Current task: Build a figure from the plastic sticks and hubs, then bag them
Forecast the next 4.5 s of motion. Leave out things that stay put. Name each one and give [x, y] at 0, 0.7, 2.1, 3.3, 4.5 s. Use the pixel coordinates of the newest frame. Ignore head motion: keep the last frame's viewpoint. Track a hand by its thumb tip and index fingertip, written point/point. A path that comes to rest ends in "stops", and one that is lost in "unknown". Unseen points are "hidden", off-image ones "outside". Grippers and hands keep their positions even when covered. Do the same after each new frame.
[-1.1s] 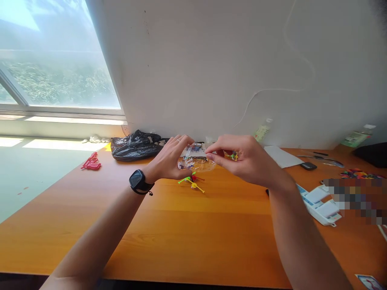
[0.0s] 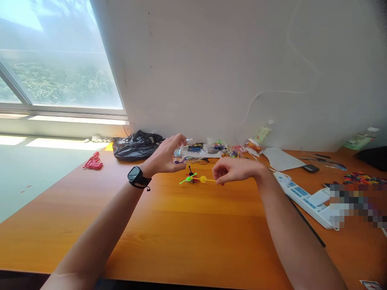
clear plastic bag: [181, 154] [197, 164] [181, 163] [192, 165] [185, 162]
yellow stick with hub: [203, 180] [198, 157] hidden hidden hidden
red stick with hub: [195, 180] [195, 180] [195, 179] [195, 159] hidden
left hand: [184, 163]/[186, 148] [193, 171]/[196, 155] [187, 169]/[190, 155] [193, 175]/[196, 158] [185, 167]/[189, 153]
right hand: [219, 186]/[221, 186] [214, 160]/[219, 166] [201, 183]/[205, 182] [205, 158]/[206, 164] [185, 184]/[184, 186]

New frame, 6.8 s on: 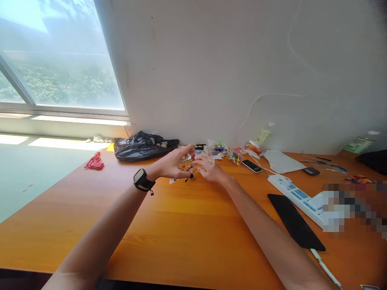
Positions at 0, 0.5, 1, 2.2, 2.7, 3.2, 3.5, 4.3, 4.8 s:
clear plastic bag: [186, 164] [185, 161] [191, 165] [190, 167] [193, 160] [198, 177] [199, 202] [204, 203] [203, 192]
green stick with hub: hidden hidden hidden hidden [186, 165] [193, 182] [195, 204] [199, 206] [199, 194]
black stick with hub: [191, 176] [210, 152] [209, 153] hidden hidden [198, 176] [197, 195] [195, 196] [197, 188]
left hand: [189, 172]/[194, 161] [186, 168]/[190, 157] [188, 172]/[193, 159] [194, 174]/[194, 162] [196, 154]/[187, 148] [194, 162]/[193, 170] [201, 180]/[198, 184] [200, 178]/[203, 182] [197, 177]/[200, 171]
right hand: [200, 166]/[193, 165] [213, 153]/[213, 158] [220, 150]/[214, 155] [199, 162]/[199, 169] [196, 154]/[198, 152] [206, 163]/[203, 164] [205, 181]/[204, 184] [203, 188]/[204, 175] [208, 185]/[210, 186]

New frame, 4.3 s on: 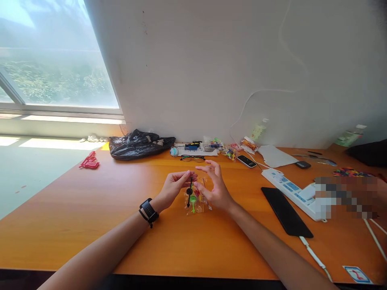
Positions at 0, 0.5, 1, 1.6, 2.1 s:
clear plastic bag: [197, 197] [196, 186] [195, 190] [198, 187] [198, 182]
green stick with hub: [193, 201] [193, 189] [190, 192] [193, 186] [194, 180]
black stick with hub: [189, 191] [191, 182] stops
left hand: [193, 173]/[197, 177] [190, 172]/[194, 166] [193, 174]/[194, 174] [195, 176]/[195, 172] [192, 172]/[193, 174]
right hand: [197, 183]/[197, 170] [201, 179]/[202, 181] [201, 179]/[202, 179] [205, 177]/[204, 179] [204, 171]/[202, 174]

